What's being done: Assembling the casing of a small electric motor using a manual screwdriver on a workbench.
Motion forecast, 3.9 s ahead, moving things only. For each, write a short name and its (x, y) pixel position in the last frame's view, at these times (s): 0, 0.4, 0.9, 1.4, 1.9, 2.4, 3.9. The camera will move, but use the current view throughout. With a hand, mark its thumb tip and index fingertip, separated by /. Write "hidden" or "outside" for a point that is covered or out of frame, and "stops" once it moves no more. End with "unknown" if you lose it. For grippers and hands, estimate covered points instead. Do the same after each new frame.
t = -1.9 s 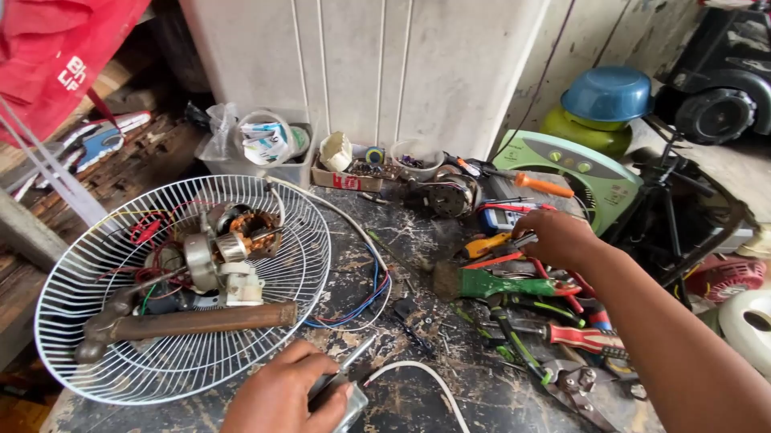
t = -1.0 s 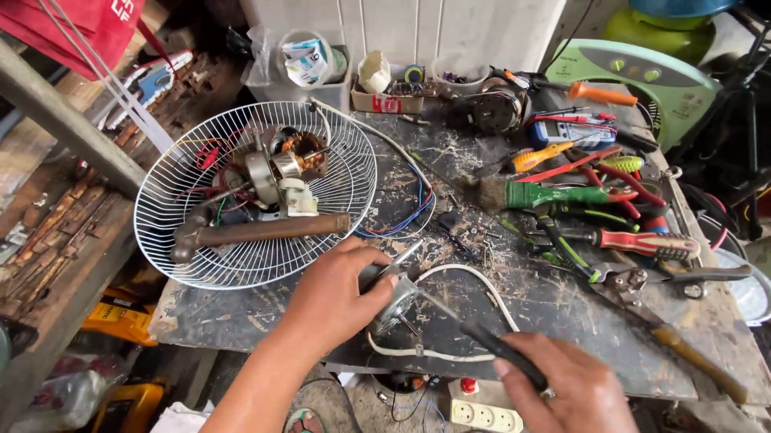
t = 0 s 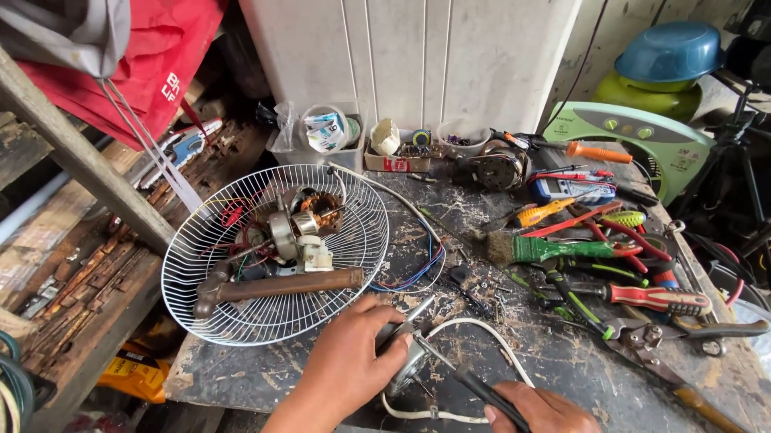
black-handled screwdriver: (470, 381) (466, 382) (456, 372) (458, 365) (458, 362) (455, 368) (453, 357)
left hand: (409, 337)/(406, 325) (409, 339)/(404, 323) (385, 318)/(400, 320) stops
right hand: (487, 406)/(492, 390) (480, 403)/(482, 391) (468, 387)/(478, 373) (468, 371)/(469, 370) (468, 372)/(471, 368) (459, 365)/(455, 368) (451, 359)/(453, 360)

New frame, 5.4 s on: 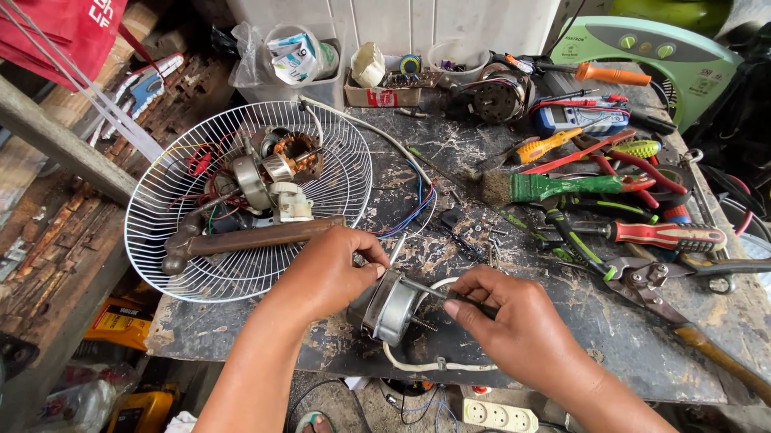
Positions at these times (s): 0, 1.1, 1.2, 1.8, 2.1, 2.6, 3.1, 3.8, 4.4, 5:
silver fan motor with white cord: (390, 307) (398, 283) (407, 271) (427, 256) (425, 268) (414, 274) (415, 272) (426, 277) (426, 277) (409, 279)
black-handled screwdriver: (458, 300) (506, 216) (507, 217) (534, 197) (524, 213) (508, 230) (520, 221) (569, 203) (573, 204) (452, 287)
left hand: (382, 271)/(389, 275) (419, 316)/(375, 275) (433, 302)/(387, 272) (458, 288)/(396, 213) (448, 295)/(392, 241) (436, 306)/(389, 243) (413, 273)/(388, 235) (481, 224)/(472, 228) (480, 194)/(475, 201) (394, 302)/(396, 303)
right hand: (447, 305)/(453, 306) (508, 229)/(509, 217) (510, 229)/(509, 219) (513, 213)/(518, 219) (508, 226)/(511, 229) (504, 244)/(511, 244) (518, 238)/(523, 252) (561, 221)/(558, 212) (561, 221)/(554, 218) (436, 305)/(434, 297)

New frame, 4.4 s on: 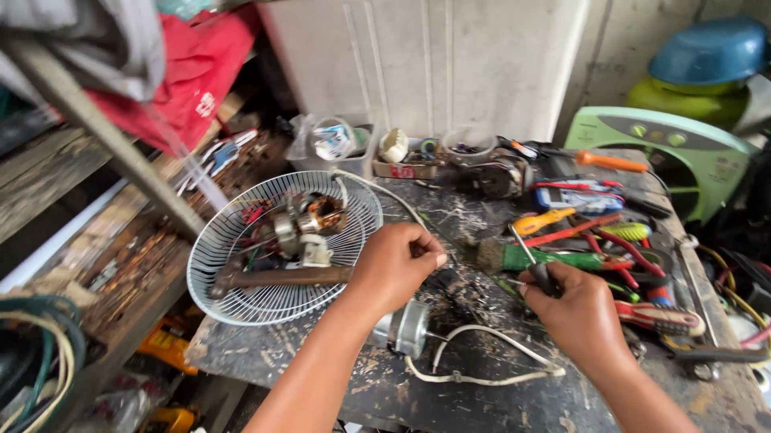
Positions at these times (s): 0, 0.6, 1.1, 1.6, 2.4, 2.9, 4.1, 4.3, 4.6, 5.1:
black-handled screwdriver: (538, 273) (423, 334) (419, 337) (441, 345) (440, 352) (440, 353) (449, 358) (452, 362) (453, 362) (444, 361)
left hand: (443, 257)/(439, 262) (373, 341)/(375, 342) (376, 344)/(375, 343) (369, 344)/(369, 341) (374, 344)/(374, 338) stops
right hand: (526, 287)/(523, 285) (409, 348)/(409, 341) (403, 350)/(403, 342) (439, 359)/(440, 343) (440, 365)/(442, 345) (441, 365)/(446, 351) (444, 371)/(451, 357) (443, 372)/(453, 365) (440, 371)/(450, 364) (447, 352)/(468, 399)

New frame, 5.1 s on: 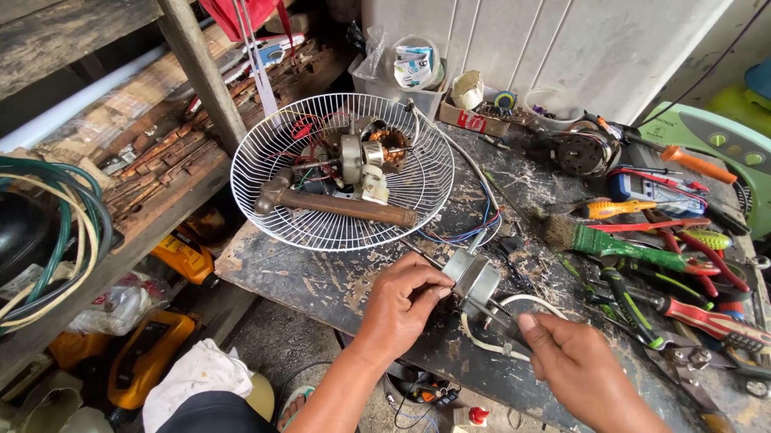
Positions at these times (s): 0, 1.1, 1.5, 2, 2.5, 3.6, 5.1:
silver fan motor with white cord: (470, 279) (472, 278) (473, 278) (471, 277) (471, 277) (470, 281) (473, 251)
black-handled screwdriver: (516, 327) (515, 326) (517, 330) (517, 329) (516, 332) (569, 320) (607, 324)
left hand: (447, 293)/(453, 286) (445, 294)/(456, 288) (444, 293)/(456, 285) (443, 292)/(455, 284) (442, 292)/(454, 284) (469, 288)/(453, 245) (483, 285)/(434, 226)
right hand: (523, 320)/(537, 369) (521, 324)/(535, 366) (507, 343)/(523, 331) (507, 336)/(512, 328) (508, 339)/(507, 321) (562, 331)/(563, 321) (541, 313)/(536, 294)

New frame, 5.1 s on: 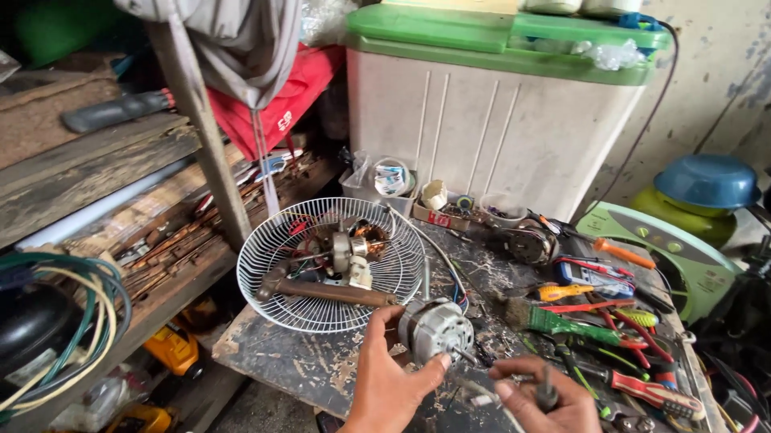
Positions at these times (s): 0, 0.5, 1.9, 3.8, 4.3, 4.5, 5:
silver fan motor with white cord: (436, 332) (422, 338) (463, 287) hidden hidden hidden hidden
black-handled screwdriver: (546, 392) (485, 374) (522, 215) (292, 278) (329, 219) (321, 224) (355, 276)
left hand: (444, 360)/(405, 312) (434, 349)/(395, 316) (423, 319)/(470, 386) (425, 360)/(426, 345) unknown
right hand: (494, 385)/(491, 369) (460, 366)/(461, 356) (488, 227)/(511, 261) (305, 282)/(285, 278) (336, 229)/(322, 214) (325, 234)/(311, 217) (346, 288)/(348, 271)

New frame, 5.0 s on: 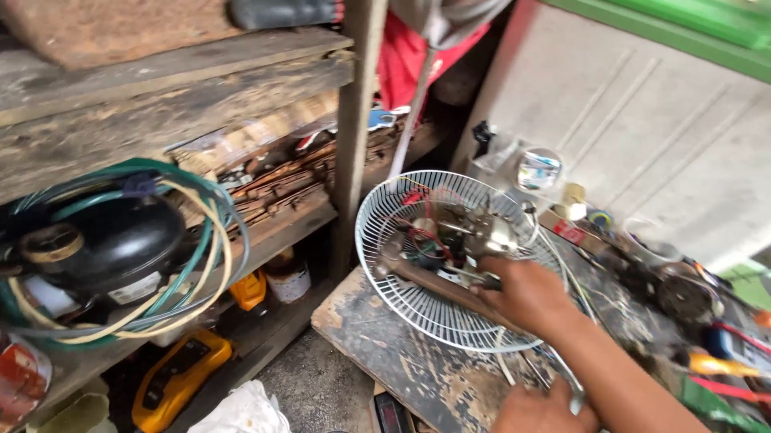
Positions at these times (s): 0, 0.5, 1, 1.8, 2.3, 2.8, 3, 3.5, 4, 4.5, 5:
silver fan motor with white cord: hidden outside outside (610, 428) (615, 430) (616, 432) (613, 432) (605, 423) (602, 426) (607, 429) outside
black-handled screwdriver: (488, 280) (522, 282) (547, 275) outside outside outside outside outside outside outside outside
left hand: outside/(579, 411) (575, 432)/(587, 388) outside/(594, 386) outside/(593, 378) outside/(597, 373) outside/(602, 376) outside/(598, 373) outside/(591, 369) outside/(592, 371) outside/(599, 377) outside/(607, 409)
right hand: (476, 292)/(477, 270) (528, 303)/(511, 275) (553, 290)/(542, 285) outside outside outside outside outside outside outside outside

